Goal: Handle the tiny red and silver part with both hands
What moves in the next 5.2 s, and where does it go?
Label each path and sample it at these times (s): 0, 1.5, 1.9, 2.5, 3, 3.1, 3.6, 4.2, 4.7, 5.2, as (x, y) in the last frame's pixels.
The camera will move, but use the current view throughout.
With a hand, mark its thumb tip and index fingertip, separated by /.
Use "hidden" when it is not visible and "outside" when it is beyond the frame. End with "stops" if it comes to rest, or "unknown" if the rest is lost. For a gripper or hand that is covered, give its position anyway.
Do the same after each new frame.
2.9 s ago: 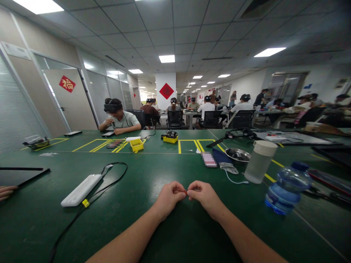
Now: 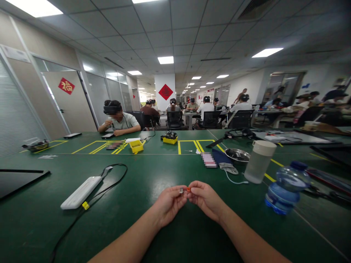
tiny red and silver part: (184, 191) hidden hidden hidden (198, 211) (198, 211) (198, 211) hidden hidden (184, 191)
left hand: (183, 190)/(187, 188) (137, 183)/(134, 185) (185, 202)/(182, 196) (185, 204)/(189, 200) (192, 208)/(192, 196) (193, 208)/(194, 198) (192, 205)/(194, 206) (196, 212)/(199, 203) (186, 197)/(191, 199) (183, 192)/(185, 189)
right hand: (191, 189)/(190, 189) (189, 194)/(186, 195) (192, 191)/(189, 192) (192, 202)/(185, 192) (194, 194)/(197, 198) (197, 193)/(200, 194) (197, 195)/(195, 193) (195, 187)/(191, 186) (194, 187)/(191, 187) (190, 192)/(187, 190)

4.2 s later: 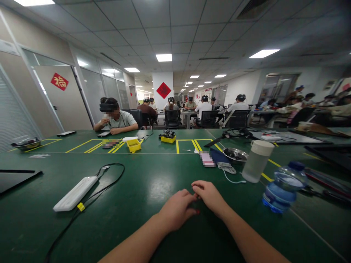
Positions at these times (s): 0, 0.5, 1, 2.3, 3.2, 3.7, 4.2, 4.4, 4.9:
left hand: (195, 212)/(199, 203) (185, 197)/(190, 199) (182, 193)/(184, 189) (182, 194)/(185, 192) (183, 195)/(184, 191) (185, 195)/(185, 192) (185, 195)/(186, 193) (185, 195)/(185, 192) (184, 192)/(186, 191)
right hand: (194, 187)/(190, 186) (194, 188)/(190, 187) (190, 192)/(186, 190) stops

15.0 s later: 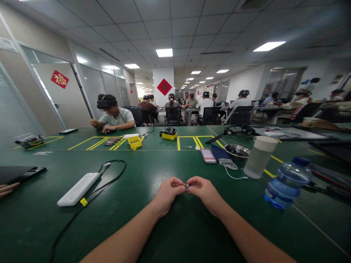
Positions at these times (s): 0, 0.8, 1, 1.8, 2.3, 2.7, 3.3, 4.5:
tiny red and silver part: (187, 186) (187, 185) (186, 187) (188, 184) (177, 181) hidden hidden hidden
left hand: (187, 188)/(184, 185) (187, 187)/(184, 185) (188, 189)/(185, 185) (188, 190)/(189, 185) (178, 180)/(179, 178) (183, 191)/(184, 191) (184, 196)/(184, 191) (145, 184)/(147, 183)

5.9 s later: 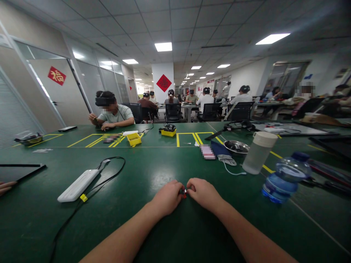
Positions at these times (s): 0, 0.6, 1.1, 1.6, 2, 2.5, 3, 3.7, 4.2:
tiny red and silver part: (184, 194) (179, 189) (184, 187) stops
left hand: (181, 196)/(184, 194) (179, 193)/(183, 187) (186, 192)/(189, 184) (185, 190)/(188, 183) stops
right hand: (190, 191)/(189, 191) (190, 195)/(188, 194) (189, 187)/(185, 186) stops

